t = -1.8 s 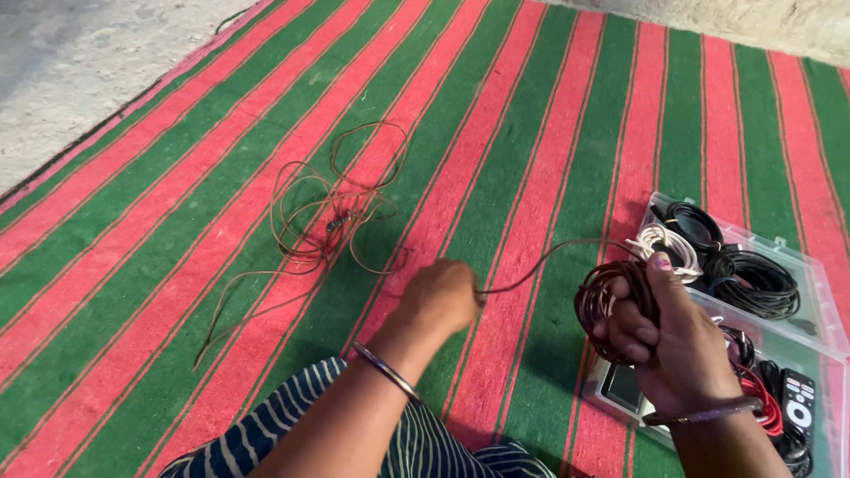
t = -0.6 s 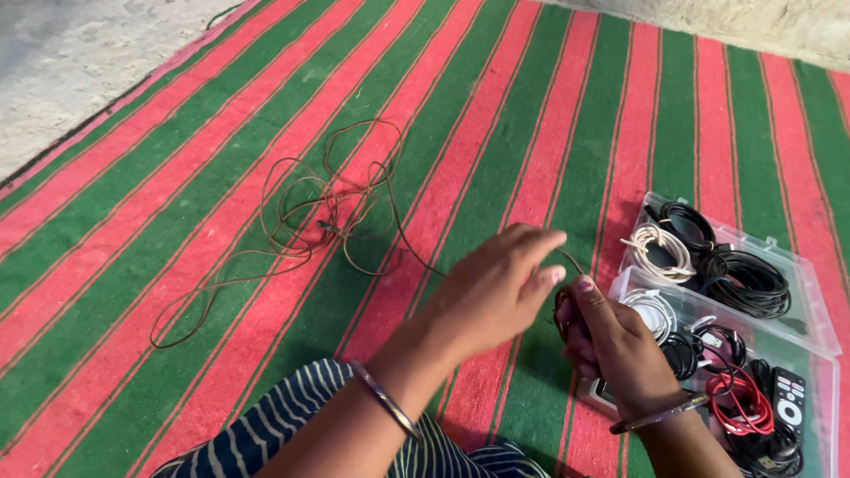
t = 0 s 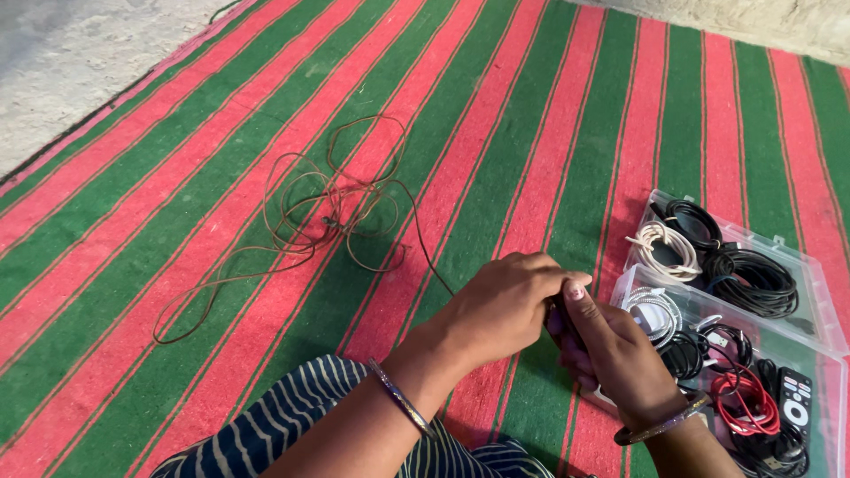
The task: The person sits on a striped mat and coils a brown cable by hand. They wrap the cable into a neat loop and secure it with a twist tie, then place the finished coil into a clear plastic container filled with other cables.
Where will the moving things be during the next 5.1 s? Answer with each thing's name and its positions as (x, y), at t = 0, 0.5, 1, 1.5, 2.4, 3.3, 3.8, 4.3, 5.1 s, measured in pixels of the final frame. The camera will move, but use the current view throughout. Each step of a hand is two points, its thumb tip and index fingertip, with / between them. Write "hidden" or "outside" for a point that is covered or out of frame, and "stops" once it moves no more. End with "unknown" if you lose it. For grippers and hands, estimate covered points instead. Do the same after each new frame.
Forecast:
brown cable: (563, 316) (574, 331) (589, 333) (562, 302) (563, 325) (564, 298) (554, 287) (549, 266) (555, 326)
left hand: (556, 291)/(582, 280) (555, 311)/(590, 298) (578, 326)/(605, 296) (549, 280)/(568, 258) (557, 281)/(573, 326) (561, 243)/(578, 292) (539, 229)/(560, 273) (519, 210)/(543, 250) (579, 295)/(560, 338)
right hand: (580, 287)/(554, 335) (613, 281)/(574, 353) (639, 274)/(597, 344) (609, 298)/(573, 294) (603, 302)/(563, 294) (613, 277)/(572, 282) (606, 273)/(553, 273) (521, 357)/(505, 322) (571, 331)/(562, 292)

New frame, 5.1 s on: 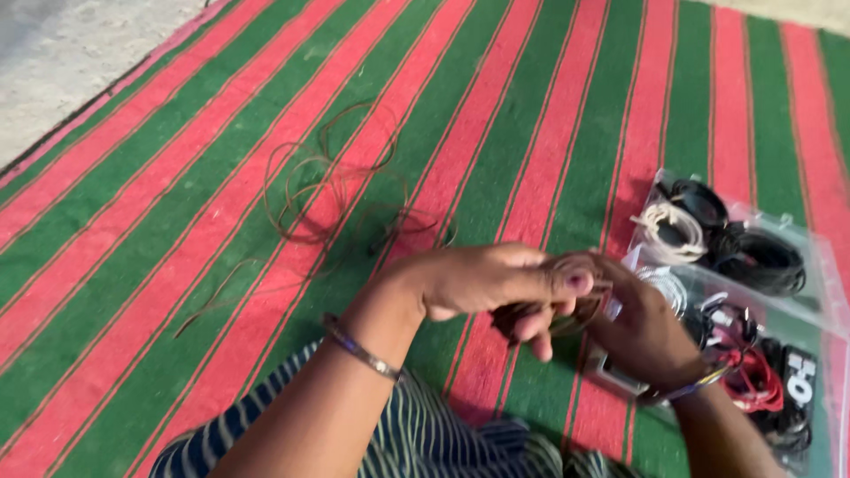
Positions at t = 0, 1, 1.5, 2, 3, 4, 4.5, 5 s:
brown cable: (558, 300) (551, 281) (526, 239) (526, 245) (510, 301) (508, 278) (517, 285) (532, 285)
left hand: (579, 268)/(562, 312) (579, 331)/(546, 318) (566, 275)/(535, 277) (562, 254)/(534, 283) (530, 264)/(531, 291) (512, 226)/(518, 248) (540, 239)/(536, 277) (568, 255)/(551, 295)
right hand: (575, 306)/(566, 266) (583, 296)/(587, 283) (584, 266)/(573, 274) (563, 286)/(556, 269) (510, 341)/(539, 288) (504, 334)/(519, 321) (511, 354)/(498, 351) (505, 340)/(495, 331)

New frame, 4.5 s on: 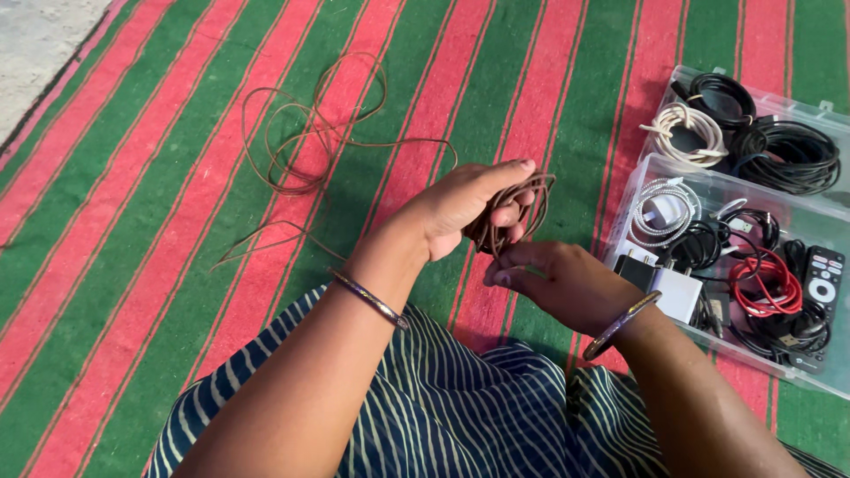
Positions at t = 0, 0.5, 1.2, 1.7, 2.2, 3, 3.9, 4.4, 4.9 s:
brown cable: (507, 212) (521, 211) (539, 223) (532, 232) (536, 241) (556, 210) (567, 234) (553, 207) (595, 183)
left hand: (525, 161)/(525, 202) (548, 171)/(537, 218) (579, 251)/(545, 253) (564, 250)/(529, 255) (568, 262)/(540, 261) (565, 224)/(546, 200) (580, 176)/(592, 184) (551, 125)/(588, 161) (548, 141)/(581, 205)
right hand: (505, 282)/(495, 281) (501, 270)/(493, 263) (521, 252)/(515, 252) (533, 257)/(533, 233) (542, 270)/(526, 218) (576, 216)/(568, 189) (627, 223)/(573, 212) (602, 168)/(583, 189) (690, 137)/(677, 165)

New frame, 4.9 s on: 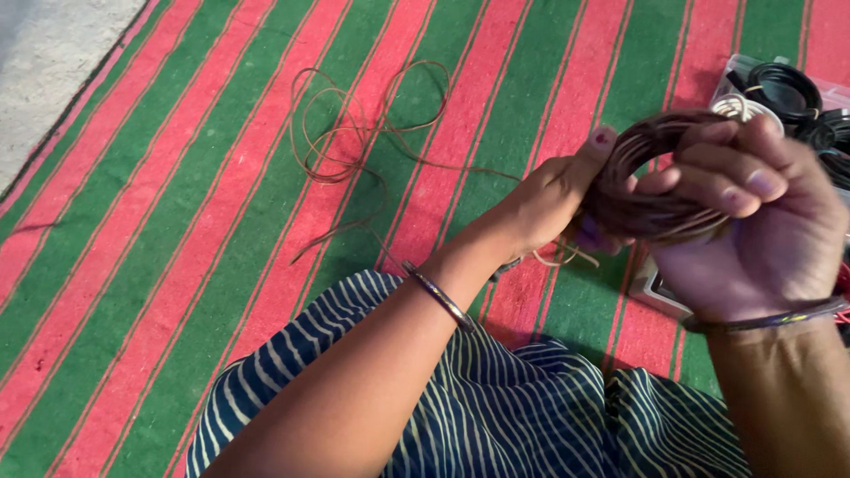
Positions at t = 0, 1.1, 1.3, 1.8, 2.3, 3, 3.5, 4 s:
brown cable: (653, 178) (716, 206) (684, 222) (674, 226) (675, 221) (672, 225) (634, 219) (623, 219)
left hand: (603, 131)/(632, 202) (600, 263)/(606, 242) (582, 206)/(586, 177) (518, 227)/(530, 194) (528, 230)/(522, 231) (464, 134)/(456, 104) (526, 171)/(561, 135) (588, 152)/(603, 150)
right hand: (773, 131)/(755, 161) (804, 140)/(793, 160) (739, 153)/(735, 167) (722, 151)/(719, 172) (727, 146)/(725, 171) (725, 149)/(718, 174) (671, 154)/(636, 196) (658, 159)/(615, 206)

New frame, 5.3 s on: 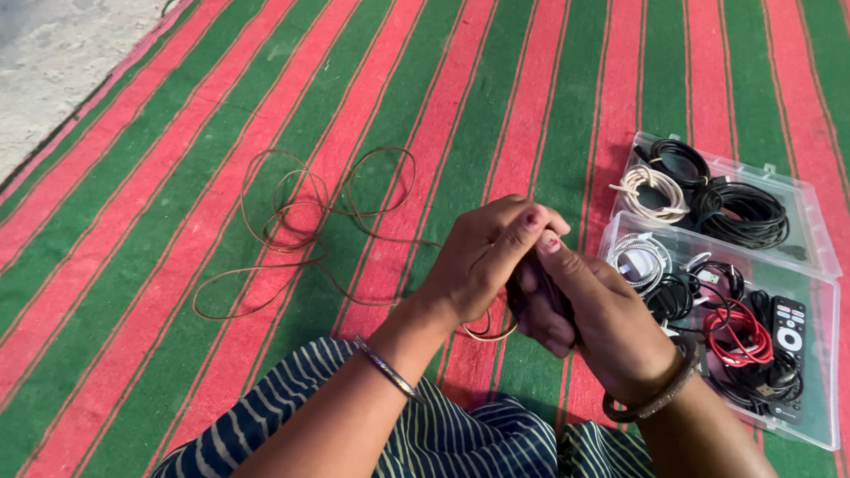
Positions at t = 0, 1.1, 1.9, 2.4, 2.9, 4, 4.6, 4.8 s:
brown cable: (539, 289) (542, 324) (533, 305) (550, 294) (606, 274) (613, 286) (631, 268) (645, 243)
left hand: (534, 213)/(557, 238) (537, 223)/(546, 263) (538, 212)/(550, 254) (541, 220)/(557, 261) (555, 256)/(546, 284) (516, 334)/(541, 332) (534, 331)/(537, 319) (530, 325)/(540, 310)
right hand: (558, 236)/(524, 290) (548, 259)/(527, 310) (567, 228)/(557, 278) (595, 215)/(586, 258) (673, 208)/(662, 236) (679, 222)/(660, 247) (683, 213)/(642, 244) (643, 212)/(618, 248)

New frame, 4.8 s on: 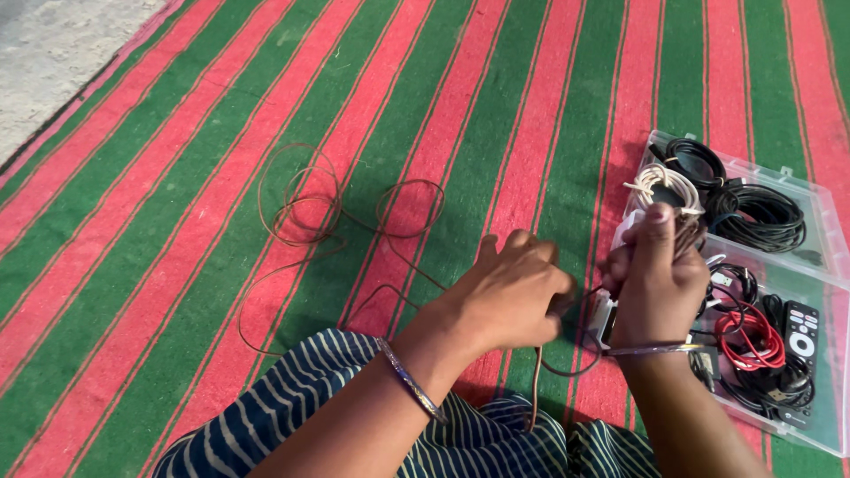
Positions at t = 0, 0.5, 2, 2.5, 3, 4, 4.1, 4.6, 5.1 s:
brown cable: (664, 244) (630, 239) (588, 245) (605, 236) (598, 250) (670, 242) (676, 243) (612, 244) (629, 244)
left hand: (541, 324)/(552, 309) (545, 316)/(552, 302) (516, 313)/(533, 308) (505, 291)/(497, 298) (411, 178)/(404, 196) (437, 236)/(442, 206) (411, 216)/(428, 199) (550, 248)/(535, 263) (553, 254)/(555, 261)
right hand: (664, 213)/(635, 249) (589, 228)/(585, 259) (556, 262)/(567, 281) (571, 253)/(587, 275) (555, 289)/(597, 282) (616, 239)/(629, 277) (629, 235)/(635, 277) (562, 257)/(590, 293) (564, 262)/(606, 268)

